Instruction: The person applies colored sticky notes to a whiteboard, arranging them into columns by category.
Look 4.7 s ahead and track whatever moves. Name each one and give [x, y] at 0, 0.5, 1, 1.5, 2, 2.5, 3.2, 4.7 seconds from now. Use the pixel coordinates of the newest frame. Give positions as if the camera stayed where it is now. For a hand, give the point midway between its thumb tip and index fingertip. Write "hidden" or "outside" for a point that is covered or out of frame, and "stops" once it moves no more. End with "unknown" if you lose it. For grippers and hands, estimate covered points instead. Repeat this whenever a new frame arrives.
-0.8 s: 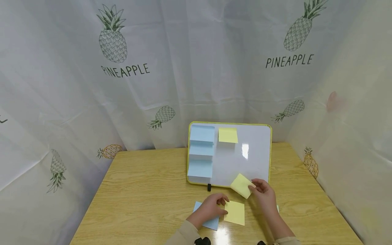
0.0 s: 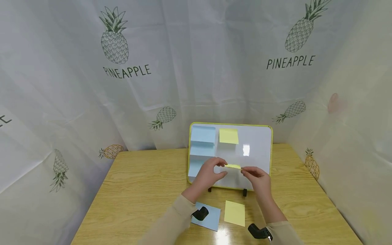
yellow square sticky note: [233, 167] [231, 157] [229, 155] stops
left hand: [229, 171] [223, 157] [222, 154] [222, 153] [223, 152] [224, 152] [226, 152] [240, 157]
right hand: [245, 171] [240, 163] [237, 161] [236, 162] [235, 162] [236, 164] [244, 177] [255, 200]

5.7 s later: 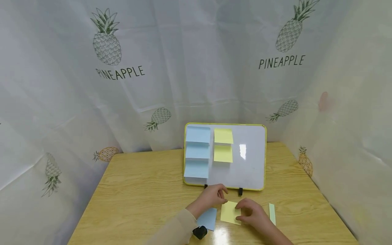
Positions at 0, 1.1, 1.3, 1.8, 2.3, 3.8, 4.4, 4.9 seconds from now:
yellow square sticky note: [231, 212] [230, 210] [231, 209] [230, 207] [233, 200] [238, 184] [234, 178] [224, 171]
left hand: [229, 201] [227, 221] [227, 219] [225, 216] [224, 215] [226, 216] [223, 203] [211, 175]
right hand: [238, 217] [235, 222] [235, 221] [237, 212] [241, 201] [248, 185] [244, 179] [235, 179]

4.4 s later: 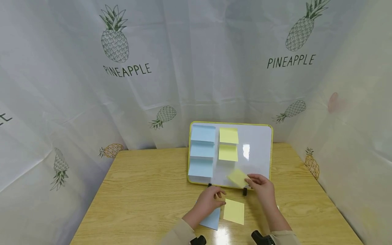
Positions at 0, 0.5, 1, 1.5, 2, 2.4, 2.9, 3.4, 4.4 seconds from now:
yellow square sticky note: [239, 178] [229, 171] [227, 170] [227, 170] [227, 171] [227, 171] [230, 171] [231, 170] [227, 171]
left hand: [227, 203] [216, 175] [214, 168] [220, 169] [221, 168] [224, 168] [230, 169] [235, 170] [251, 195]
right hand: [249, 180] [240, 180] [236, 180] [234, 180] [233, 181] [235, 185] [246, 195] [254, 205] [280, 215]

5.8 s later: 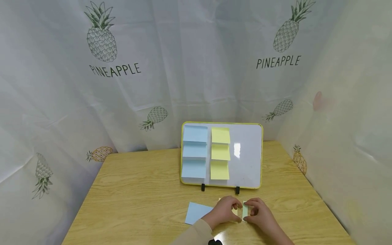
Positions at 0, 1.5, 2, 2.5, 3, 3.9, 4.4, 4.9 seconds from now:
narrow green sticky note: [246, 210] [245, 201] [245, 196] [246, 194] [246, 192] [245, 191] [244, 189] [246, 183]
left hand: [244, 219] [247, 216] [247, 215] [247, 213] [248, 211] stops
right hand: [246, 215] [247, 202] [247, 193] [249, 190] [249, 187] [248, 185] [248, 184] [249, 180]

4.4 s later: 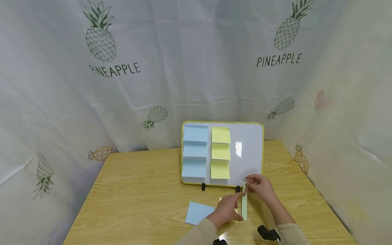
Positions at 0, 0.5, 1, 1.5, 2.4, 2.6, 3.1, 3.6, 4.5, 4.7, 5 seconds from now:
narrow green sticky note: [245, 189] [246, 182] [241, 177] [242, 160] [242, 143] [242, 141] [241, 138] stops
left hand: [248, 210] [248, 210] [243, 205] [239, 186] [229, 140] [229, 136] [229, 133] [233, 134] [238, 133] stops
right hand: [249, 184] [249, 180] [248, 173] [248, 165] [245, 148] [244, 145] [244, 142] stops

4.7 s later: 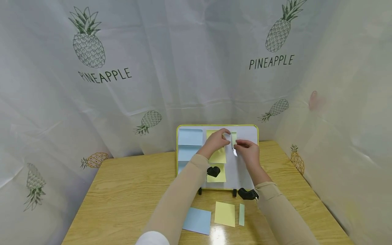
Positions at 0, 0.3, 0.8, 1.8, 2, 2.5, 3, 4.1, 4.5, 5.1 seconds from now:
left hand: [233, 138] [234, 138] [235, 136] [240, 137] [241, 140] [243, 154] [242, 174] [239, 217] [239, 221] [242, 222]
right hand: [237, 144] [238, 144] [238, 145] [247, 169] [248, 171] [251, 174] [251, 183] [245, 218] stops

